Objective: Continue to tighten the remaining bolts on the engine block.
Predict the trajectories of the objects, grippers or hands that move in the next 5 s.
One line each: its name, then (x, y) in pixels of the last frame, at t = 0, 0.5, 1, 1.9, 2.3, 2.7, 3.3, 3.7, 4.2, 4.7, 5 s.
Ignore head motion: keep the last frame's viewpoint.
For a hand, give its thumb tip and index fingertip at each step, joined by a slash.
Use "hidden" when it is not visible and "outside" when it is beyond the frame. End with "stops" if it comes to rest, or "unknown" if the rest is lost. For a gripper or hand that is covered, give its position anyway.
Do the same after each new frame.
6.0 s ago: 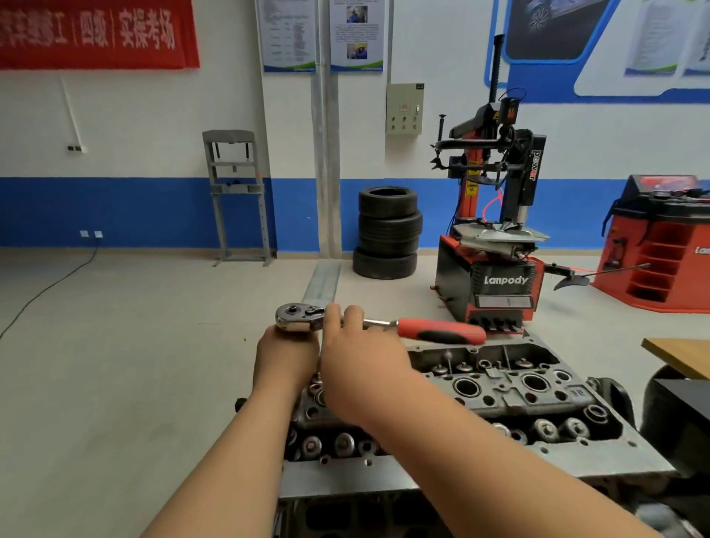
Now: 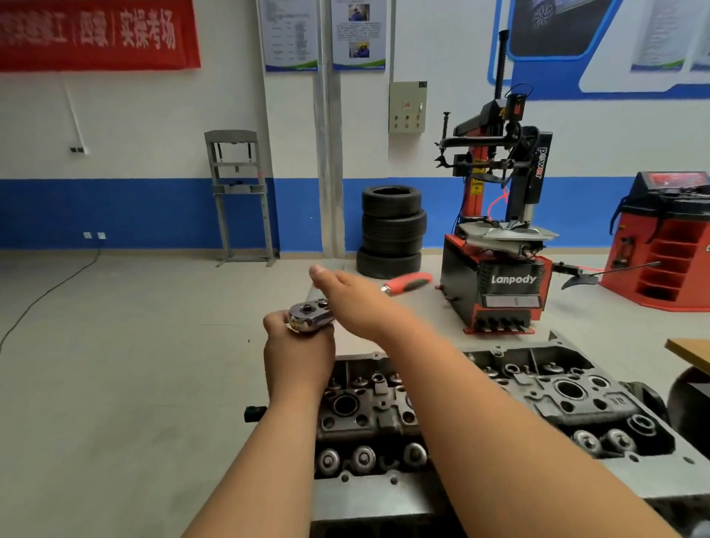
ratchet wrench with red and black handle: (375, 296) (387, 299) (384, 298) (403, 320) (333, 288) (397, 363) (327, 291) (398, 356) (324, 288) (390, 372) (356, 293)
right hand: (308, 264)/(312, 286) (297, 295)/(311, 295) (317, 271)/(317, 278) (333, 350)/(330, 287) (339, 316)/(330, 286) (371, 369)/(370, 335) (331, 320)/(327, 288) (367, 372)/(356, 312) (319, 315)/(314, 294) (358, 414)/(336, 328) (361, 324)/(332, 294)

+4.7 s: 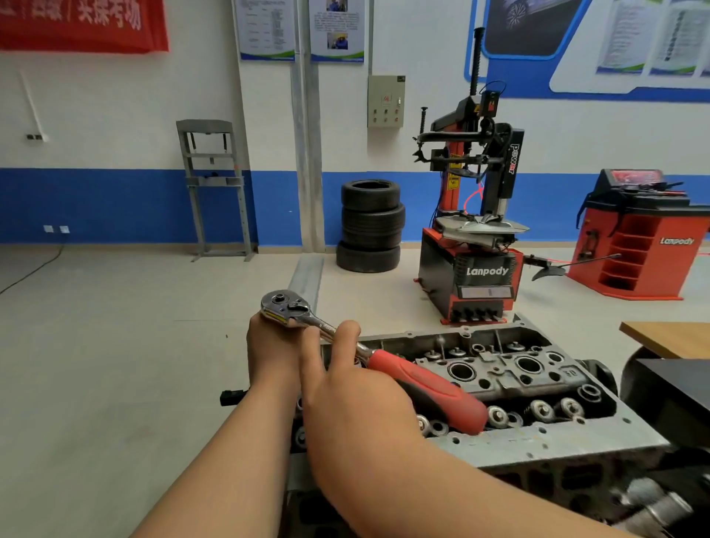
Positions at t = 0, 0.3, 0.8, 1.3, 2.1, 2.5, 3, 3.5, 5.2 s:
ratchet wrench with red and black handle: (364, 353) (331, 279) (364, 291) (348, 279) (376, 319) (291, 277) (373, 346) (294, 275) (364, 288)
left hand: (297, 326)/(297, 325) (302, 308)/(303, 314) (288, 316)/(298, 317) (298, 308)/(299, 311) (298, 315)/(299, 320) (288, 309)/(293, 315) (306, 313)/(295, 311) (288, 313)/(293, 311) (288, 313)/(295, 311)
right hand: (332, 392)/(310, 310) (336, 309)/(308, 280) (351, 321)/(344, 273) (333, 302)/(313, 286) (342, 348)/(323, 280) (303, 305)/(285, 273) (344, 375)/(349, 308) (314, 302)/(289, 269) (333, 321)/(322, 287)

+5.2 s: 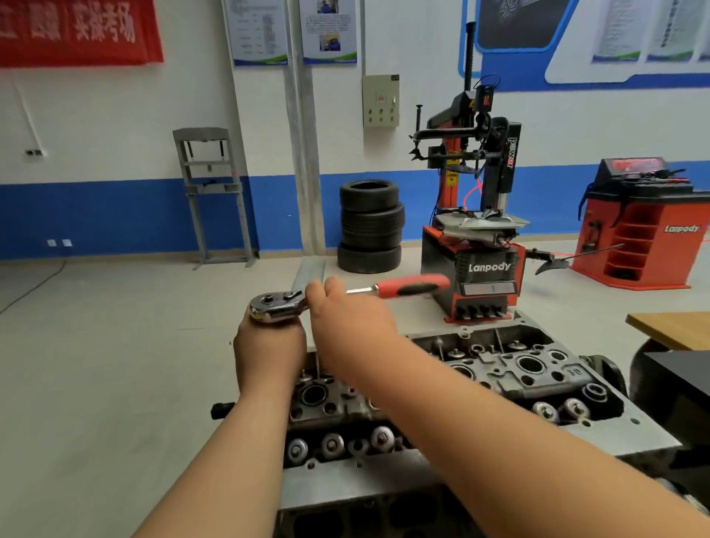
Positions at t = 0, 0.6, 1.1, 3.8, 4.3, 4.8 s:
ratchet wrench with red and black handle: (357, 292) (375, 309) (331, 278) hidden (277, 280) (368, 346)
left hand: (280, 320)/(287, 318) (295, 321)/(304, 319) (282, 315)/(281, 309) unknown
right hand: (326, 327)/(313, 292) (331, 319)/(330, 289) (322, 320)/(299, 282) unknown

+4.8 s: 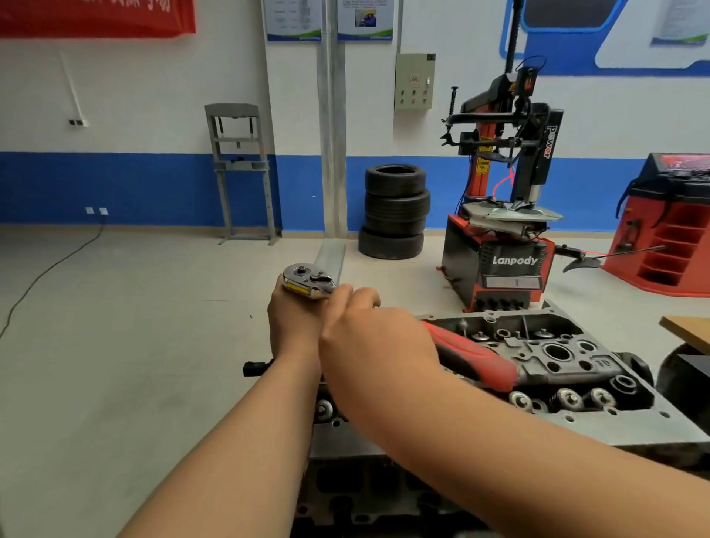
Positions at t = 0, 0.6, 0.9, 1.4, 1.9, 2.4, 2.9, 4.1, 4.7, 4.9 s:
ratchet wrench with red and black handle: (394, 321) (329, 256) (393, 325) (319, 252) (388, 319) (310, 253) (386, 320) (397, 278) (365, 258) (394, 309)
left hand: (320, 291)/(316, 288) (307, 290)/(314, 284) (319, 291)/(314, 288) (309, 282)/(315, 282) (321, 293)/(314, 296) (309, 281)/(315, 290) (323, 294)/(316, 288) (307, 289)/(312, 292) (308, 291)/(318, 288) (318, 288)/(321, 292)
right hand: (349, 327)/(343, 276) (338, 289)/(321, 247) (349, 316)/(345, 283) (326, 288)/(311, 250) (350, 324)/(347, 278) (325, 289)/(307, 241) (344, 327)/(340, 295) (361, 295)/(356, 267) (350, 291)/(346, 254) (358, 324)/(355, 264)

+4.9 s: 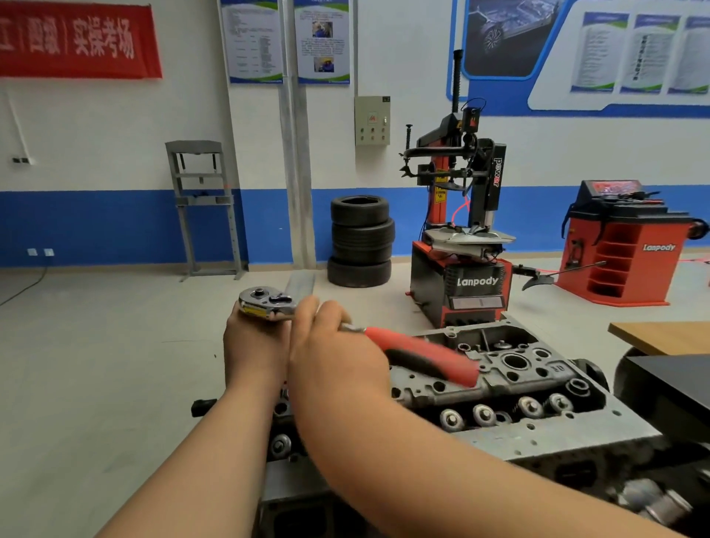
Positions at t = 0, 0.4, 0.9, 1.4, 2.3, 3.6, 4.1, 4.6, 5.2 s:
ratchet wrench with red and black handle: (355, 329) (327, 281) (318, 280) (357, 305) (349, 324) (347, 293) (301, 279) (352, 293) (328, 281)
left hand: (276, 314)/(279, 318) (271, 310)/(272, 309) (266, 317)/(274, 316) (270, 311)/(274, 312) (270, 316)/(273, 310) (263, 315)/(270, 317) (261, 314)/(264, 307) (262, 312)/(263, 307) (262, 314)/(258, 298)
right hand: (317, 347)/(311, 285) (312, 315)/(302, 284) (304, 318)/(298, 281) (319, 334)/(313, 295) (297, 370)/(298, 302) (323, 312)/(322, 306) (294, 296)/(292, 295) (322, 311)/(316, 291) (303, 309)/(308, 283)

